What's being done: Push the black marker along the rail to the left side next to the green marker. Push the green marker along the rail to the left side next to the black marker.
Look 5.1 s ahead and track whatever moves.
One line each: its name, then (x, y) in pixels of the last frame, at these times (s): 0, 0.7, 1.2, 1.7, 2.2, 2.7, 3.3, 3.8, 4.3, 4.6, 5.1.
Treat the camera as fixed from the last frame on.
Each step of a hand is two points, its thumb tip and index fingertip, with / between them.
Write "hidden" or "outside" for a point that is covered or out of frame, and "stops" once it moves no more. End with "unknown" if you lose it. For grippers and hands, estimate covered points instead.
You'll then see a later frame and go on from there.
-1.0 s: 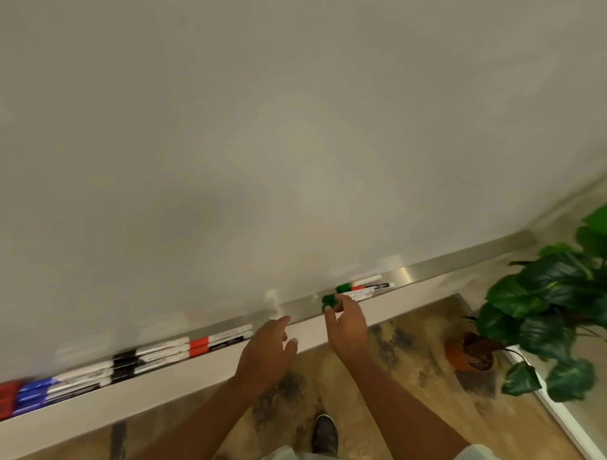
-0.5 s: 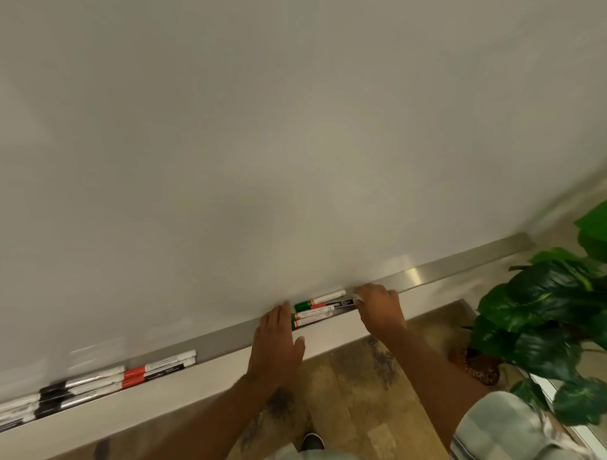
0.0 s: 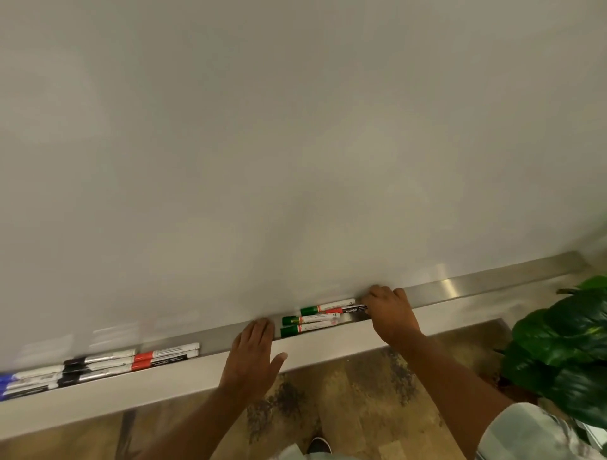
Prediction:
red-capped marker: (345, 309) (257, 325) (184, 337) (171, 342) stops
pair of green-capped markers: (311, 322) (311, 322) (311, 322) (311, 322) (311, 322) (311, 322) (309, 324) (263, 333) (236, 337) stops
left hand: (285, 351)/(271, 321) (250, 377)/(242, 343) (187, 375)/(172, 341) (178, 375)/(166, 345) (183, 369)/(161, 343) (260, 338)/(251, 319) (279, 342)/(287, 336) (233, 351)/(240, 348) (247, 369)/(235, 328) (244, 370)/(234, 330) (243, 375)/(231, 336)
right hand: (377, 308)/(367, 304) (284, 335)/(277, 329) (209, 351)/(199, 347) (203, 353)/(186, 342) (204, 349)/(195, 338) (324, 321)/(325, 309) (331, 315)/(332, 322) (287, 330)/(289, 340) (260, 335)/(261, 337) (264, 333)/(264, 337) (335, 316)/(333, 313)

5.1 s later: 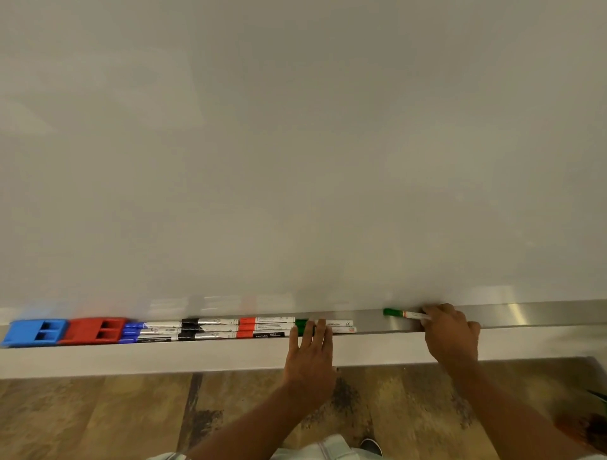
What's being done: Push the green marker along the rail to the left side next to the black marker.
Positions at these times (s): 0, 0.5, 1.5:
green-capped marker: (410, 315) (349, 316) (325, 315)
left hand: (337, 361)/(327, 322) (334, 362)/(326, 322) (306, 369)/(306, 329)
right hand: (431, 321)/(427, 318) (376, 323)/(365, 313) (346, 328)/(348, 319)

